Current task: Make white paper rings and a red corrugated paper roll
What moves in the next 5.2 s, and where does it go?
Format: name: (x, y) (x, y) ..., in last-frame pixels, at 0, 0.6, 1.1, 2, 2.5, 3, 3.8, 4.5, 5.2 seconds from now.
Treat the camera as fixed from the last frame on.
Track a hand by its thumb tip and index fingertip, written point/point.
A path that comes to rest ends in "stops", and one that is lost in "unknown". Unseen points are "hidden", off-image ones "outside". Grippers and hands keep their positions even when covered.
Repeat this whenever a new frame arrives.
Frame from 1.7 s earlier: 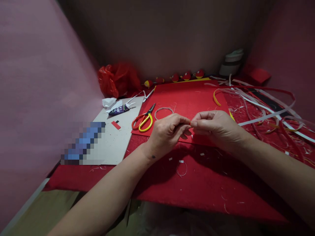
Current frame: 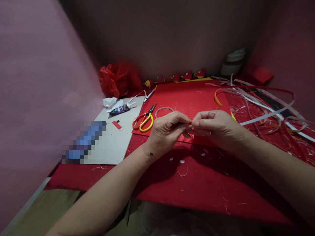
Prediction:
left hand: (191, 125)/(191, 126) (187, 127)/(189, 130) (190, 125)/(193, 126) (189, 129)/(187, 131) (193, 125)/(194, 123) (189, 126)/(189, 127) (188, 125)/(189, 126) (187, 125)/(190, 127) (186, 128)/(186, 130)

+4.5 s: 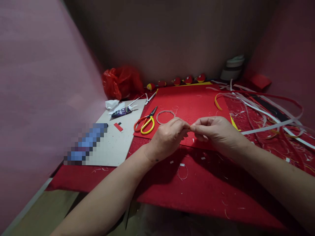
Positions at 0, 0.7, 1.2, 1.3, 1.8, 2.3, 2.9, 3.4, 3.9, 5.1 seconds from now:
left hand: (188, 129)/(190, 131) (187, 132)/(187, 134) (190, 128)/(191, 128) (191, 128)/(192, 127) (187, 129)/(188, 132) (187, 132)/(186, 134) (190, 128)/(193, 129) (186, 129)/(187, 131) (184, 135)/(184, 138) (190, 130)/(193, 131)
right hand: (191, 128)/(196, 135) (190, 131)/(198, 138) (192, 127)/(196, 132) (193, 127)/(196, 130) (190, 128)/(195, 134) (189, 131)/(196, 137) (191, 127)/(197, 134) (188, 129)/(197, 137) (187, 135)/(194, 140) (192, 129)/(198, 134)

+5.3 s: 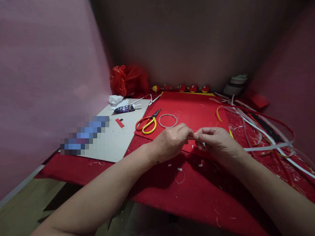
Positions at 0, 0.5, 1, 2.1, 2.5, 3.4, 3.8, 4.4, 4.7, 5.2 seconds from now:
left hand: (189, 137)/(191, 139) (184, 138)/(187, 140) (189, 137)/(190, 141) (193, 136)/(193, 138) (189, 138)/(189, 140) (192, 135)/(194, 136) (188, 138)/(188, 139) (184, 140)/(186, 142) (189, 137)/(190, 139) (192, 135)/(194, 138)

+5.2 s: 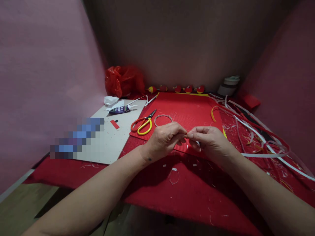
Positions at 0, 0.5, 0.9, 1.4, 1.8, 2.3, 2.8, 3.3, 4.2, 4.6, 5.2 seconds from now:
left hand: (185, 135)/(187, 138) (180, 138)/(182, 141) (180, 138)/(182, 142) (186, 136)/(188, 138) (184, 136)/(186, 138) (181, 138)/(181, 141) (183, 137)/(185, 139) (187, 136)/(189, 137) (181, 138)/(183, 139) (183, 137)/(184, 139) (186, 136)/(187, 136)

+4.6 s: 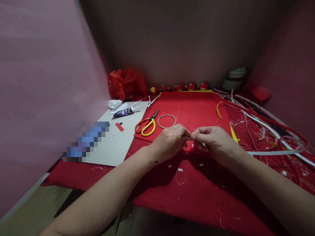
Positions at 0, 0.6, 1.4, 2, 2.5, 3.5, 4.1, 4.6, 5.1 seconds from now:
left hand: (188, 136)/(188, 139) (191, 135)/(192, 135) (186, 136)/(188, 138) (189, 135)/(190, 137) (190, 134)/(192, 135) (192, 134)/(192, 135) (185, 136)/(188, 139) (189, 138)/(189, 141) (194, 138)/(195, 135)

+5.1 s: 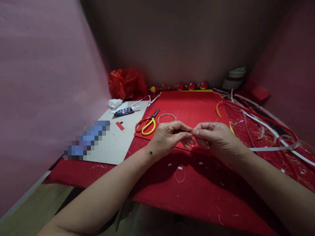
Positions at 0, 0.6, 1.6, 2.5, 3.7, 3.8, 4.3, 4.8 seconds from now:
left hand: (194, 136)/(194, 134) (187, 135)/(188, 137) (190, 133)/(191, 135) (187, 135)/(189, 137) (187, 135)/(189, 137) (187, 135)/(189, 136) (190, 133)/(192, 133) (186, 134)/(188, 136)

